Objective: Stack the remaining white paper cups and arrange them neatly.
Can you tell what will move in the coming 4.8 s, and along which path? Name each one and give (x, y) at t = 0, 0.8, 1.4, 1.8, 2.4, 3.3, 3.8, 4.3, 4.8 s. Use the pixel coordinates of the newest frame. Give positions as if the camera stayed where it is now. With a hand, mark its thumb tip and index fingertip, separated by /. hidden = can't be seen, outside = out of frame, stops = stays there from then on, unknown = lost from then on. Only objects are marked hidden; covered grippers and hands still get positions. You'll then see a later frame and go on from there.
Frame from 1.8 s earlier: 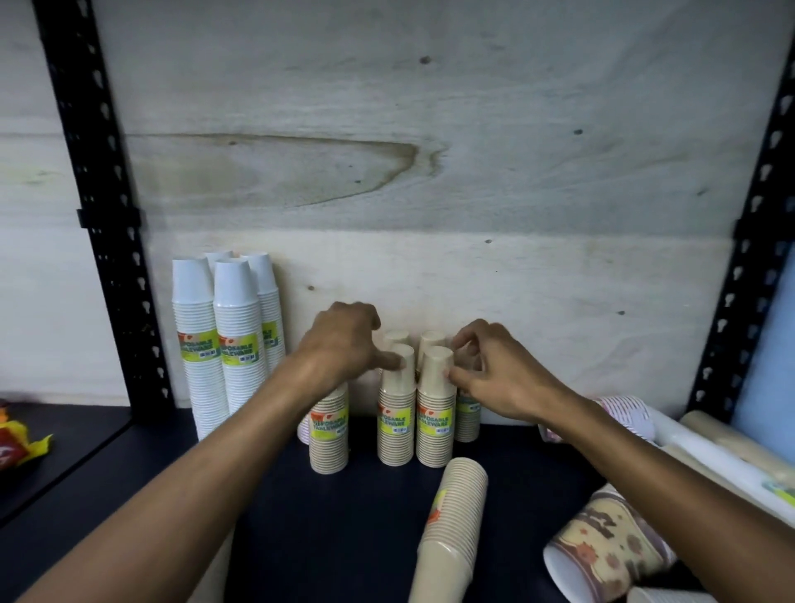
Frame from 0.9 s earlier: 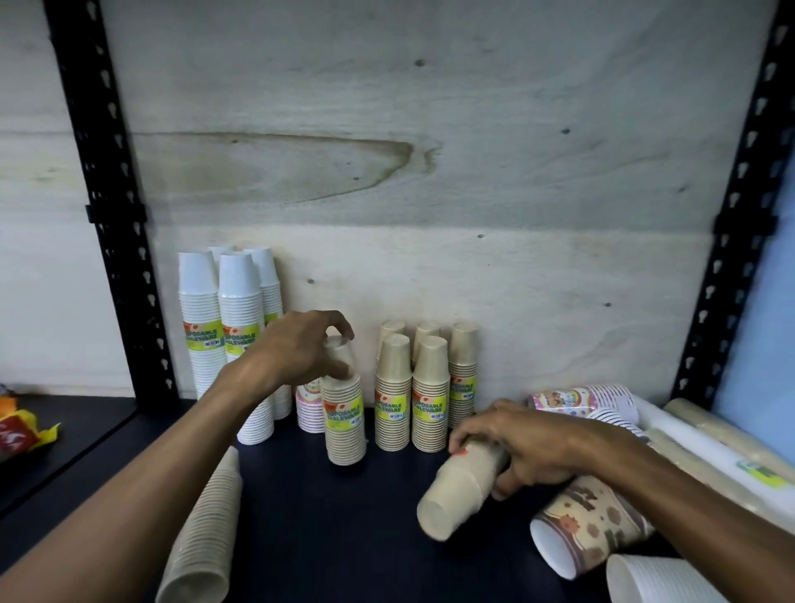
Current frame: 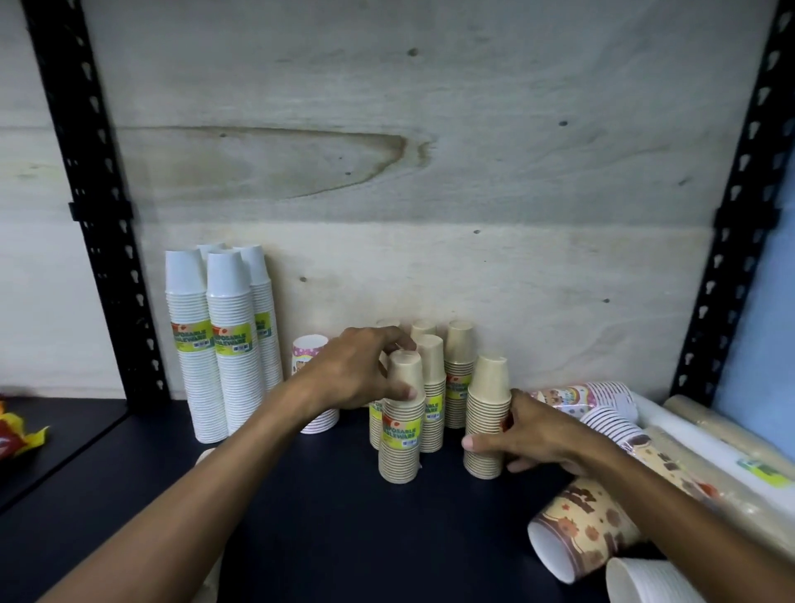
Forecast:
tan paper cup stack: (401, 419) (401, 410) (383, 407) (378, 410) (393, 472) stops
tan paper cup stack: (487, 419) (469, 401) (461, 393) (459, 392) (476, 412) stops
tan paper cup stack: (211, 547) (211, 547) (211, 547) (211, 547) (211, 547) (245, 518) (360, 481) (431, 461) (445, 440)
tan paper cup stack: (720, 489) (720, 489) (720, 489) (720, 489) (720, 489) (720, 489) (720, 489) (716, 470) (614, 362)
left hand: (414, 394)/(415, 347) (412, 387)/(414, 337) (394, 387)/(400, 337) (391, 392)/(400, 335) (272, 456)/(229, 439) (303, 462)/(286, 401) (396, 435)/(370, 360) (453, 422)/(417, 352) (462, 421)/(457, 353)
right hand: (462, 447)/(477, 411) (465, 444)/(472, 412) (455, 434)/(469, 405) (455, 433)/(471, 409) (474, 448)/(501, 447) (615, 411)/(655, 433) (721, 488)/(756, 493) (734, 505)/(747, 479) (623, 348)/(645, 310)

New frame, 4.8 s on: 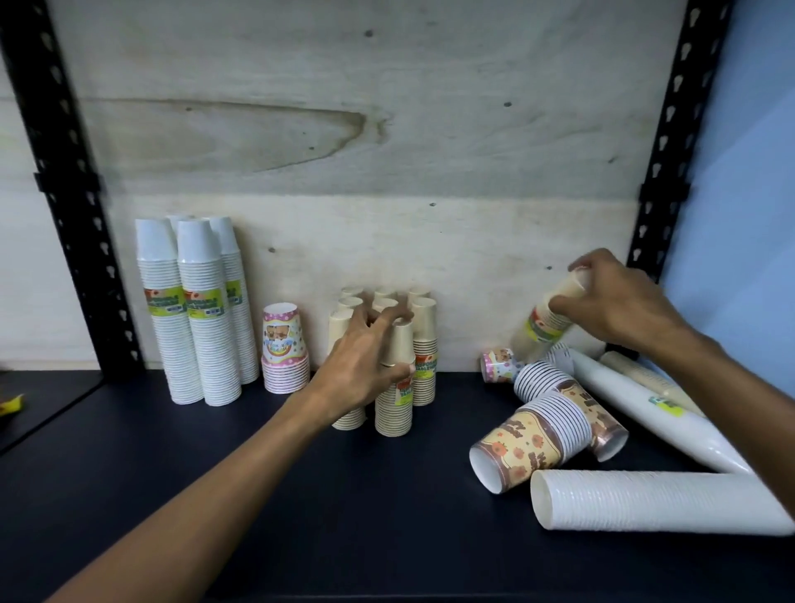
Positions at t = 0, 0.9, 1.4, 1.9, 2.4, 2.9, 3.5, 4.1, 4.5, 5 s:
tan paper cup stack: (549, 318) (447, 378) (438, 377) (429, 374) (421, 373) stops
left hand: (414, 367)/(410, 309) (386, 332)/(407, 306) (384, 335)/(407, 311) (382, 338)/(405, 301) (372, 340)/(403, 309) (416, 335)/(419, 308) (510, 380)/(504, 371) (518, 388)/(505, 381) (509, 389)/(498, 378) (508, 386)/(499, 377)
right hand: (550, 301)/(571, 269) (438, 351)/(445, 311) (428, 396)/(445, 365) (422, 393)/(440, 367) (412, 392)/(433, 365) (440, 385)/(455, 355) (591, 373)/(595, 367) (653, 385)/(670, 386) (650, 393)/(674, 384) (659, 383)/(679, 386)

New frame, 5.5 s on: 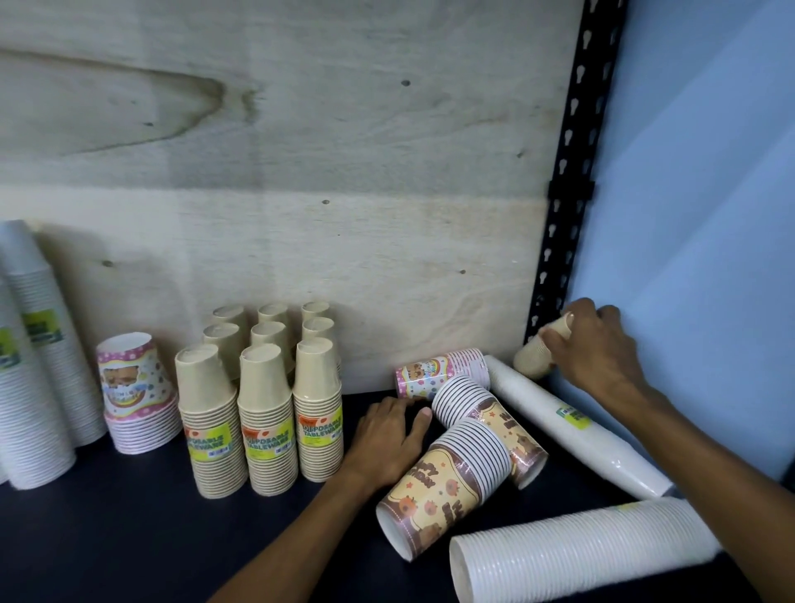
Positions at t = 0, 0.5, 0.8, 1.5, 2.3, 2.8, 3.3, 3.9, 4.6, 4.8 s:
tan paper cup stack: (548, 346) (501, 321) (462, 331) (299, 422) (250, 460) stops
left hand: (425, 410)/(417, 398) (423, 380)/(423, 381) (439, 383)/(415, 354) (326, 487)/(290, 432) (271, 522)/(245, 457) (211, 477)/(187, 405) (234, 467)/(227, 416) (223, 480)/(218, 414) (153, 310)/(148, 289) (253, 287)/(251, 278)
right hand: (548, 329)/(569, 316) (492, 284)/(526, 267) (444, 268)/(490, 257) (252, 362)/(320, 321) (208, 399)/(278, 380) (312, 448)/(353, 373) (317, 442)/(313, 405) (319, 442)/(310, 405) (436, 381)/(440, 376) (493, 380)/(506, 388)

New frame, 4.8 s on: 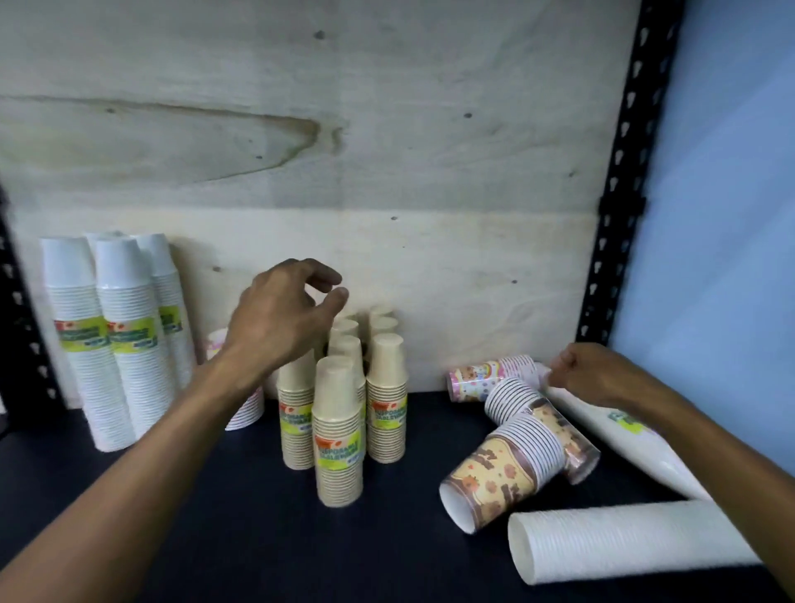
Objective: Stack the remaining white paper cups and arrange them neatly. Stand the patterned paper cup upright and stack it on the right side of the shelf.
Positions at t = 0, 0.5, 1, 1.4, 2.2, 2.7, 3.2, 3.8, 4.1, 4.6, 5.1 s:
white paper cup stack: (646, 541) (646, 541) (668, 543) (642, 492) (437, 298) (219, 302) (18, 356) (31, 390) (48, 382) stops
white paper cup stack: (627, 433) (627, 433) (636, 430) (657, 348) (609, 174) (406, 172) (216, 235) (122, 378) (127, 377) (145, 375) (138, 373)
left hand: (344, 287)/(340, 280) (541, 337)/(530, 337) (691, 580)/(637, 502) (697, 514)/(629, 459) (488, 282)/(436, 261) (263, 278)/(209, 257) (26, 332)/(39, 308) (73, 388)/(21, 347) (83, 411)/(23, 354) (90, 445)/(40, 400) (91, 475)/(53, 410)
right hand: (545, 381)/(557, 389) (616, 414)/(634, 408) (628, 453)/(654, 438) (656, 359)/(673, 333) (643, 188)/(669, 160) (431, 168)/(460, 145) (244, 183)/(286, 142) (116, 329)/(128, 272) (119, 359)/(133, 301) (106, 471)/(171, 388) (114, 483)/(163, 410)

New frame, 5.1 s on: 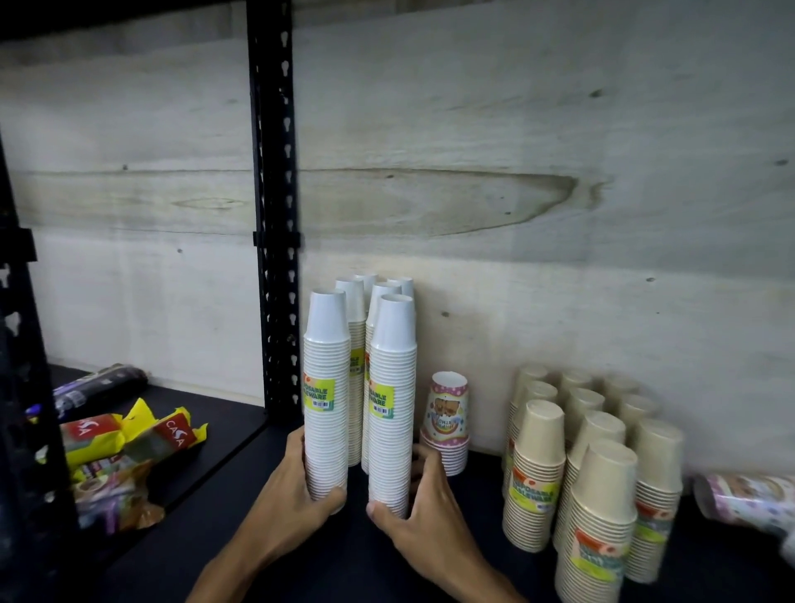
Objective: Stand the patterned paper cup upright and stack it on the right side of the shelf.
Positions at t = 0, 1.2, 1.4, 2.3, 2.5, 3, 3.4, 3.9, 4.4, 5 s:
white paper cup stack: (391, 407) (371, 399) stops
pink cartoon-patterned cup stack: (446, 421) (446, 421) (446, 421) (446, 421) (446, 421) (446, 421) (445, 420) (439, 441) (502, 558) outside
left hand: (344, 492)/(323, 424) (336, 487)/(325, 425) (336, 486)/(324, 426) (340, 479)/(329, 423) (340, 479)/(327, 422) (338, 486)/(322, 422) (335, 487)/(324, 432) (317, 479)/(306, 438) (441, 553)/(444, 521) (495, 552)/(484, 511)
right hand: (366, 508)/(400, 445) (356, 495)/(377, 452) (356, 493)/(375, 451) (359, 489)/(378, 444) (358, 488)/(378, 443) (373, 485)/(388, 450) (422, 457)/(465, 432) (414, 476)/(458, 435) outside/(500, 528) outside/(581, 584)

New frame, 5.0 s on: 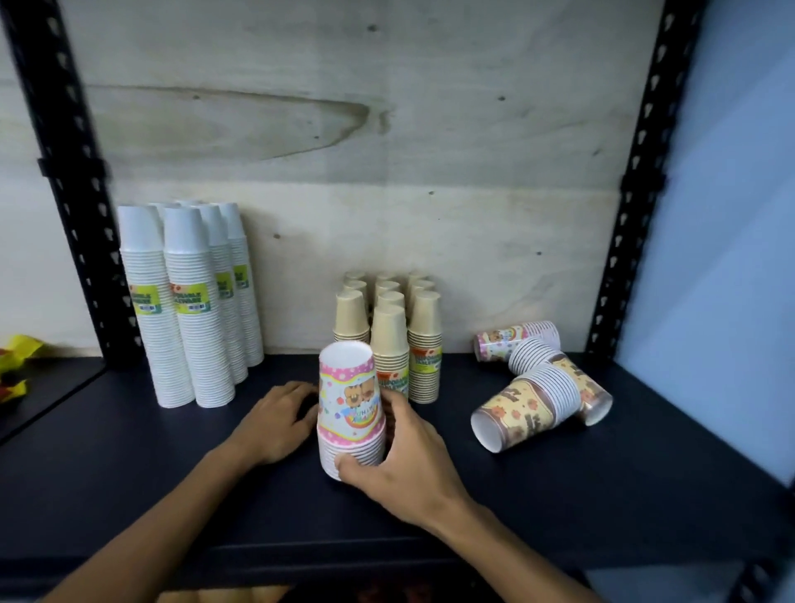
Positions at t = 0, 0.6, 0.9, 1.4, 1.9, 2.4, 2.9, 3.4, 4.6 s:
pink cartoon-patterned cup stack: (350, 410) (533, 322) (607, 311) (639, 355) stops
brown and yellow patterned cup stack: (527, 408) (527, 408) (527, 408) (527, 408) (527, 408) (527, 408) (527, 408) (527, 410) (524, 380)
brown and yellow patterned cup stack: (563, 377) (563, 377) (563, 377) (563, 377) (563, 377) (563, 377) (565, 376) (585, 362) (588, 372)
left hand: (325, 410)/(322, 389) (323, 405)/(322, 390) (322, 406)/(321, 390) (323, 404)/(322, 390) (319, 406)/(319, 393) (303, 381)/(297, 377) (445, 368)/(441, 362) (529, 435)/(502, 371) (568, 338)/(545, 314)
right hand: (334, 462)/(358, 393) (508, 368)/(539, 322) (575, 338)/(621, 314) (612, 379)/(656, 366) (612, 370)/(676, 368) (573, 380)/(582, 395) (571, 386)/(581, 391) (592, 353)/(608, 329) (582, 354)/(578, 323)

